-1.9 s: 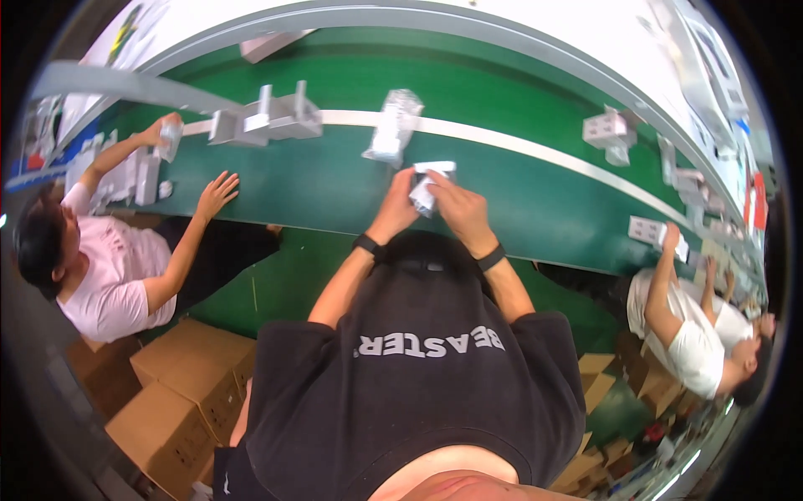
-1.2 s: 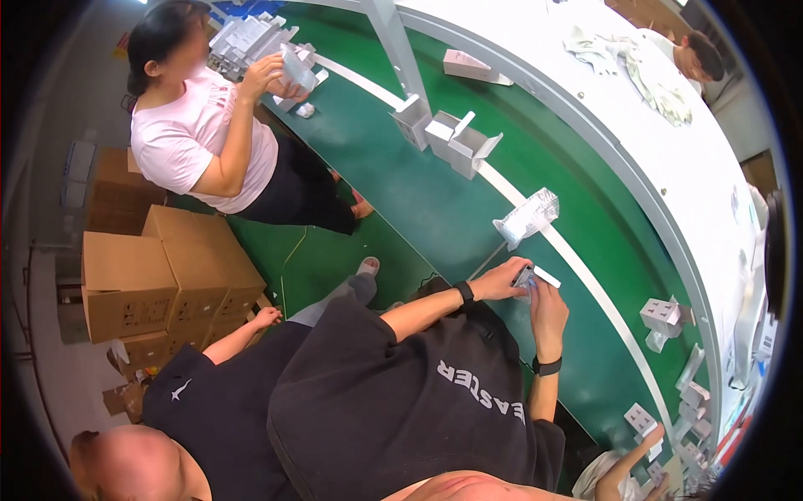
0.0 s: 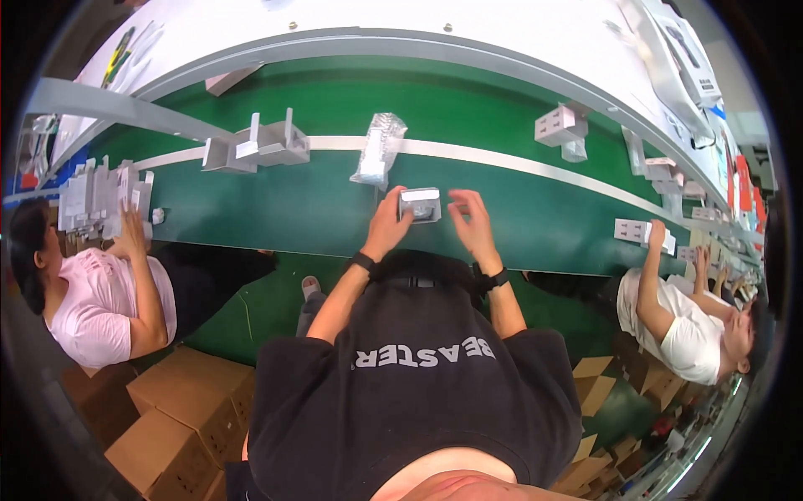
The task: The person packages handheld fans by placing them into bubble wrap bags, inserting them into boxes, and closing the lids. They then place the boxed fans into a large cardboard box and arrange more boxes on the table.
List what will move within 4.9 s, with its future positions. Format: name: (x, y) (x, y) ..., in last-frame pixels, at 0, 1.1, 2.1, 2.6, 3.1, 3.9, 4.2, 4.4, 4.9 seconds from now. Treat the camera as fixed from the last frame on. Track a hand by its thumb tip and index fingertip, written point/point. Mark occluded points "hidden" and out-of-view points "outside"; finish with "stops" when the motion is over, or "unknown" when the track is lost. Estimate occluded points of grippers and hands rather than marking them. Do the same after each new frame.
white fan box: (420, 205) (425, 210) (428, 222) (434, 231) (438, 234) (517, 208) (535, 217) (560, 231) (560, 231)
bubble-wrapped handheld fan: (379, 149) (379, 149) (379, 149) (379, 149) (379, 149) (389, 146) (378, 151) (387, 189) (425, 219)
left hand: (413, 211)/(405, 189) (414, 214)/(416, 194) (430, 229)/(420, 182) (441, 227)/(429, 174) (447, 225)/(445, 183) (415, 173)/(392, 144) (394, 168)/(373, 157) (400, 187)/(394, 184) (466, 227)/(445, 174)
right hand: (443, 210)/(443, 192) (431, 216)/(431, 194) (443, 225)/(436, 206) (458, 217)/(447, 199) (459, 230)/(455, 208) (504, 225)/(529, 191) (532, 227)/(558, 204) (504, 231)/(533, 207) (445, 268)/(465, 215)

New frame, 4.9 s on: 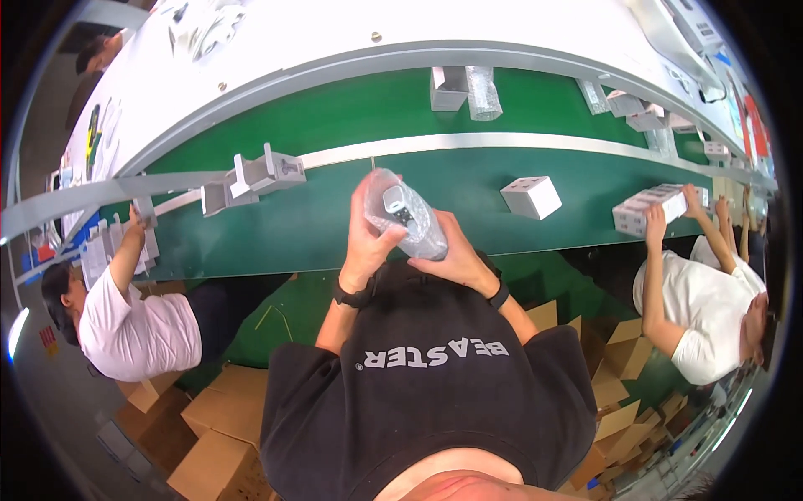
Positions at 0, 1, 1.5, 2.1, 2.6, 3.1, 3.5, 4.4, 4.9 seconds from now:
bubble-wrapped handheld fan: (405, 215) (428, 237) (466, 243) (486, 252) (502, 269) (507, 249) (448, 219) (532, 230) (501, 228)
white fan box: (448, 88) (448, 88) (448, 88) (448, 88) (393, 90) (428, 237) (419, 259) (444, 215) (468, 196)
left hand: (413, 225)/(385, 175) (441, 240)/(436, 201) (477, 256)/(464, 210) (456, 226)/(446, 151) (376, 85)/(360, 81) (393, 204)/(404, 208) (403, 217)/(403, 231) (407, 198)/(396, 168) (446, 218)/(440, 186)
right hand: (414, 264)/(427, 208) (429, 285)/(436, 227) (444, 262)/(466, 217) (467, 266)/(500, 219) (487, 270)/(517, 244) (508, 228)/(518, 198) (425, 206)/(419, 206) (526, 224)/(556, 201) (523, 220)/(540, 204)

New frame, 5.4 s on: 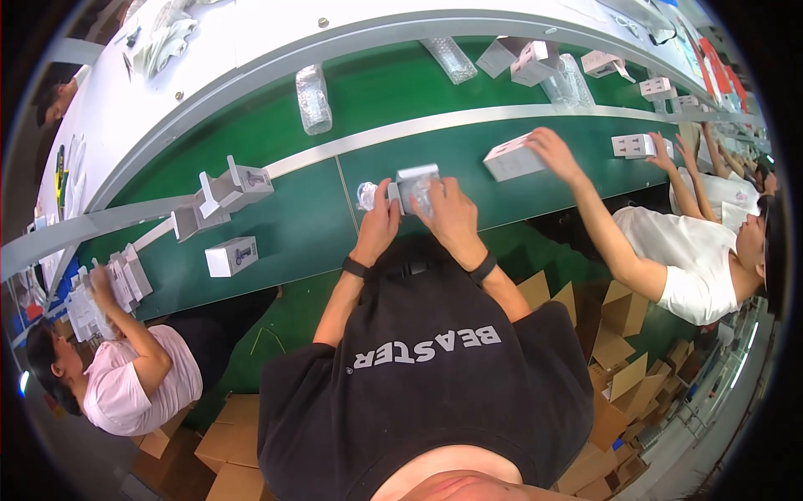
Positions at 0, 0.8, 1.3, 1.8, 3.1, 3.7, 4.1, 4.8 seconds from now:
white fan box: (417, 188) (414, 200) (422, 195) (431, 195) (441, 196) (444, 200) (445, 190) (452, 240)
small white bagged accessory: (366, 195) (372, 200) (418, 211) hidden hidden hidden hidden hidden
left hand: (394, 204)/(386, 180) (371, 204)/(366, 189) (406, 223)/(417, 210) (406, 212)/(421, 198) (416, 197)/(418, 181) (428, 208)/(423, 183) (438, 210)/(423, 170) (449, 234)/(425, 183)
right hand: (415, 200)/(431, 183) (414, 204)/(412, 195) (427, 199)/(419, 190) (442, 211)/(432, 199) (446, 214)/(434, 200) (455, 203)/(442, 188) (452, 205)/(439, 184) (467, 206)/(446, 190)

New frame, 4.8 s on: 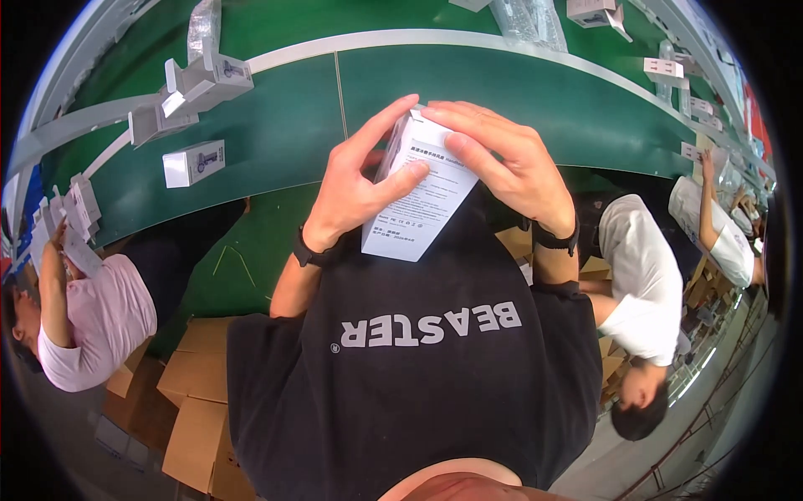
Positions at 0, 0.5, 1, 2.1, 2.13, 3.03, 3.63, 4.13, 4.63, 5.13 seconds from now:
white fan box: (418, 188) (421, 200) (431, 203) (245, 141) (246, 141) (257, 141) stops
bubble-wrapped handheld fan: (512, 20) (512, 20) (512, 20) (512, 20) (512, 20) (488, 70) (453, 139) (453, 153) (472, 182) (495, 187)
left hand: (425, 170)/(409, 98) (423, 176)/(414, 108) (419, 163)/(411, 120) (261, 153)/(221, 139) (263, 153)/(224, 139) (409, 131)/(404, 91) (428, 140)/(407, 106) (416, 154)/(405, 111) (419, 174)/(429, 128) (430, 180)/(449, 135)
right hand: (457, 141)/(433, 113) (457, 156)/(437, 121) (439, 167)/(431, 127) (432, 147)/(432, 117) (431, 142)/(431, 111) (473, 79)/(473, 79) (441, 163)/(431, 142) (459, 156)/(468, 137) (455, 172)/(480, 168) (480, 184)/(512, 185)

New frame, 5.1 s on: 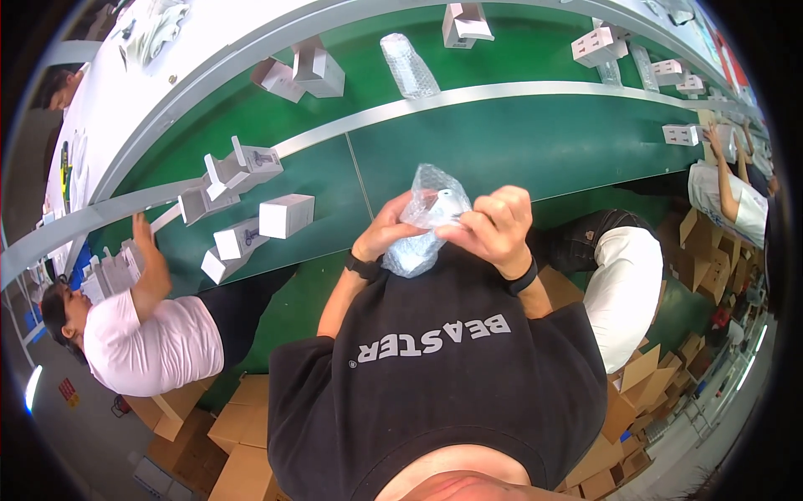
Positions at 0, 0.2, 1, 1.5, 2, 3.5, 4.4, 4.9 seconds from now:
bubble-wrapped handheld fan: (425, 222) (413, 226) (402, 202) (341, 230) (341, 213) (409, 168) (455, 192) (455, 183)
bubble-wrapped handheld fan: (409, 66) (409, 66) (409, 66) (376, 73) (393, 147) (450, 181) (483, 209) (458, 199)
left hand: (417, 231)/(430, 191) (404, 230)/(423, 195) (415, 228)/(412, 178) (343, 225)/(328, 207) (356, 213)/(334, 174) (412, 190)/(399, 167) (480, 188)/(483, 164) (377, 186)/(355, 173)
right hand: (442, 224)/(463, 218) (448, 230)/(459, 224) (423, 197)/(419, 186) (395, 89)/(391, 79) (415, 123)/(400, 124) (462, 178)/(476, 160) (487, 186)/(484, 184) (488, 181)/(483, 185)

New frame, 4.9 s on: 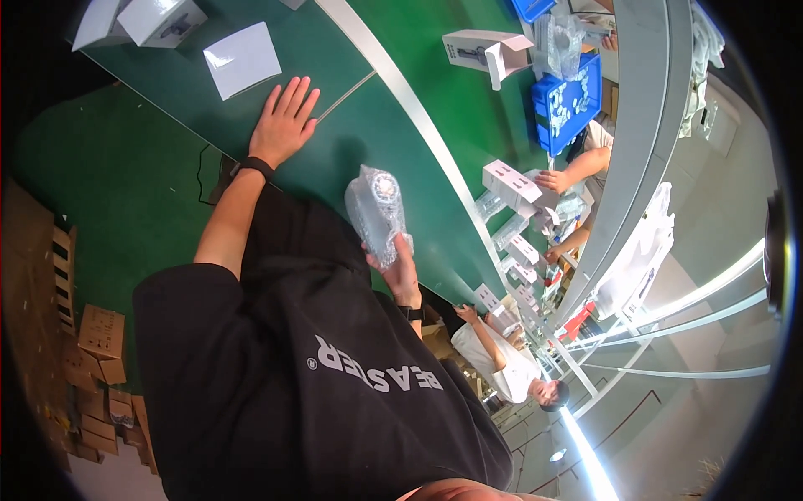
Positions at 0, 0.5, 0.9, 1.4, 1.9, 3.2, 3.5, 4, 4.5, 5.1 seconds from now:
white fan box: (242, 60) (242, 60) (242, 60) (242, 60) (242, 60) (242, 60) (242, 60) (243, 56) (229, 43) (320, 156)
bubble-wrapped handheld fan: (379, 208) (437, 184) (550, 128) (558, 101) (558, 102) hidden hidden hidden hidden hidden
bubble-wrapped handheld fan: (366, 220) (421, 195) (537, 140) (558, 108) (560, 115) hidden hidden hidden hidden hidden
open white fan box: (511, 185) (511, 185) (511, 185) (511, 185) (511, 185) (498, 140) (410, 33) outside stops
white fan box: (163, 19) (163, 19) (163, 19) (163, 19) (163, 19) (163, 19) (163, 19) (163, 19) (163, 19) (300, 139)
white fan box: (99, 25) (99, 25) (99, 25) (99, 25) (99, 25) (99, 25) (99, 25) (99, 25) (113, 10) (257, 147)
left hand: (312, 120)/(318, 88) (308, 115)/(315, 85) (298, 104)/(304, 78) (301, 113)/(306, 82) (291, 107)/(298, 79) (283, 113)/(295, 82) (260, 144)/(274, 126) (104, 77)/(77, 70) unknown
right hand: (400, 234)/(383, 223) (448, 207)/(433, 196) (552, 143)/(550, 140) (562, 97)/(563, 109) (536, 129)/(559, 127) (481, 139)/(482, 143) (373, 55)/(374, 56) (253, 70)/(314, 22) (217, 79)/(261, 18) (305, 188)/(347, 135)

